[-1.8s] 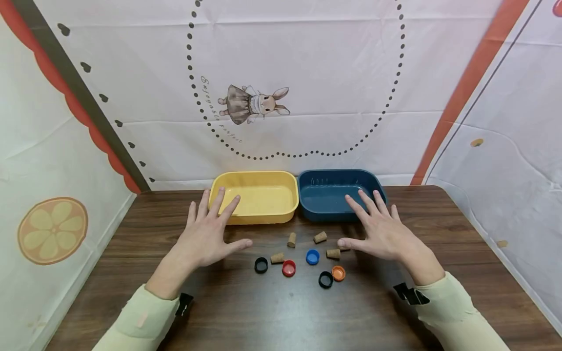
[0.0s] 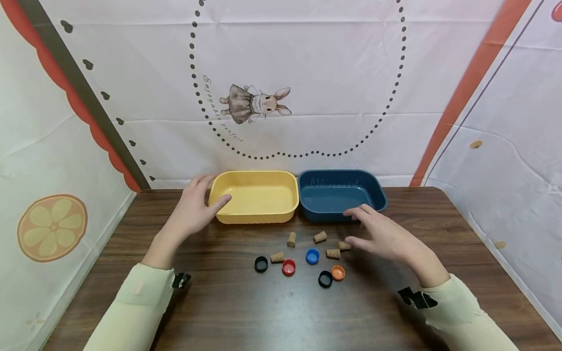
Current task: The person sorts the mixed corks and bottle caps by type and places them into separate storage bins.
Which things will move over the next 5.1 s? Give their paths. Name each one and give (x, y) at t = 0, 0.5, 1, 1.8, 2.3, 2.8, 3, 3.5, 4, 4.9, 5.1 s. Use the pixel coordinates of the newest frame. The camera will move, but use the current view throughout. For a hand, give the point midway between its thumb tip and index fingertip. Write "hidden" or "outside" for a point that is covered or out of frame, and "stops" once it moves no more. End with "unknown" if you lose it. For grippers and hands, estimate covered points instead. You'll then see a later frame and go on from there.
tan cork: (344, 246) (344, 246) (344, 246) (344, 246) (344, 246) (344, 247) (344, 245) (344, 238) (342, 225) (340, 199) (339, 196)
left hand: (219, 185) (211, 180) (207, 183) (208, 188) stops
right hand: (343, 228) (345, 239) (345, 243) (342, 246) (342, 247) (343, 247) (343, 247) (343, 241) (342, 228) (339, 201) (337, 199)

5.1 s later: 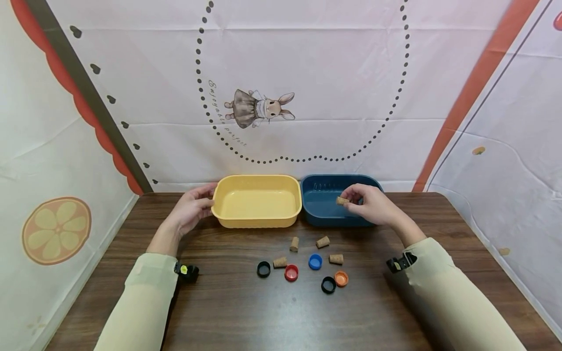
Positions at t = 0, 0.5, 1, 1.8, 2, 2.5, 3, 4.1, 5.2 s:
tan cork: (342, 201) (337, 199) (330, 204) stops
right hand: (340, 203) (334, 201) (329, 199) (333, 201) (334, 202) (337, 210) (341, 222) (340, 262) (336, 279)

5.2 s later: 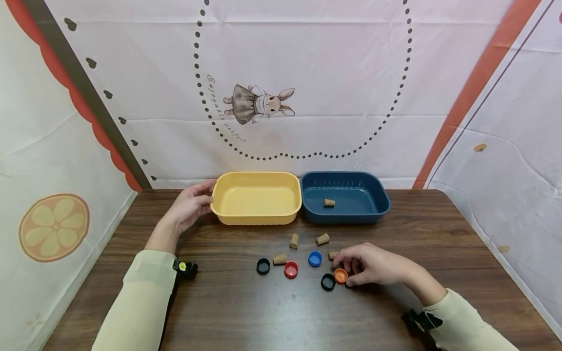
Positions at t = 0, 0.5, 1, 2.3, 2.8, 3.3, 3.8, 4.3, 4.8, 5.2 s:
orange bottle cap: (341, 276) (341, 275) (343, 272) (349, 215) (349, 201) (329, 193) (303, 188) (287, 189) (279, 194) (279, 194)
right hand: (336, 276) (338, 278) (340, 275) (346, 218) (346, 204) (327, 195) (299, 191) (284, 191) (284, 189) (294, 191)

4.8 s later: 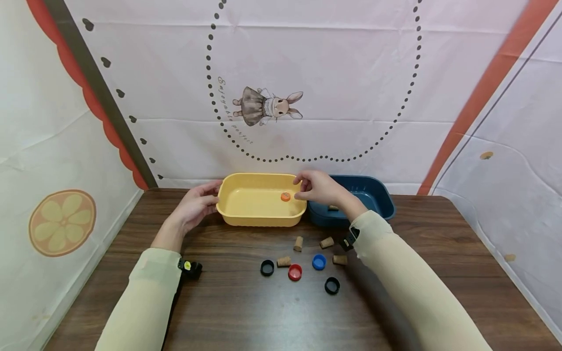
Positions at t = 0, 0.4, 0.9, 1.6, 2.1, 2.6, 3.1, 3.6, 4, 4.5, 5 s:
black bottle cap: (332, 286) (332, 286) (332, 286) (332, 286) (332, 286) (332, 286) (332, 286) (331, 286) (332, 277) (334, 254) (326, 238)
right hand: (290, 191) (300, 193) (309, 204) (320, 232) (324, 260) (327, 281) (328, 287) (328, 286) (329, 279) (331, 258) (324, 241)

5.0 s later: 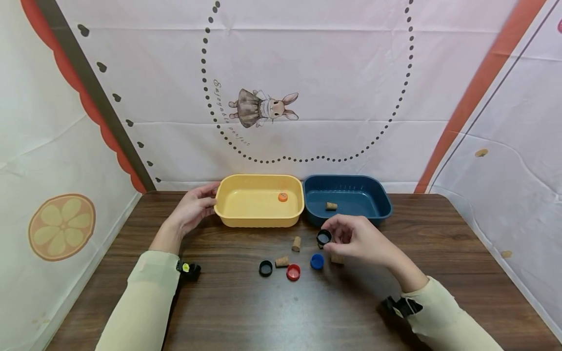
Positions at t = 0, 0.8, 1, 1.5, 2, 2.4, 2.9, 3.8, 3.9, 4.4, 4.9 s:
black bottle cap: (323, 237) (304, 210) (298, 205) (288, 194) (280, 191) (277, 210) stops
right hand: (321, 240) (300, 212) (294, 208) (284, 198) (276, 195) (276, 194) (284, 195) (298, 208) (301, 210) (314, 221) (323, 233)

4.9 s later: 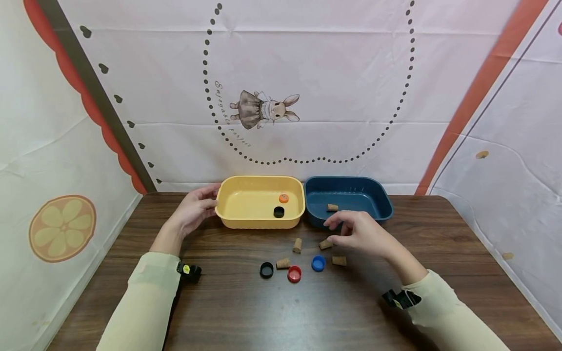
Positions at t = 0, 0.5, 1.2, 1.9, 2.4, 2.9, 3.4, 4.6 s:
tan cork: (339, 260) (339, 260) (339, 260) (339, 259) (341, 245) (346, 223) (350, 205) (348, 206)
right hand: (324, 234) (333, 250) (337, 263) (338, 261) (340, 248) (345, 226) (348, 209) (349, 200)

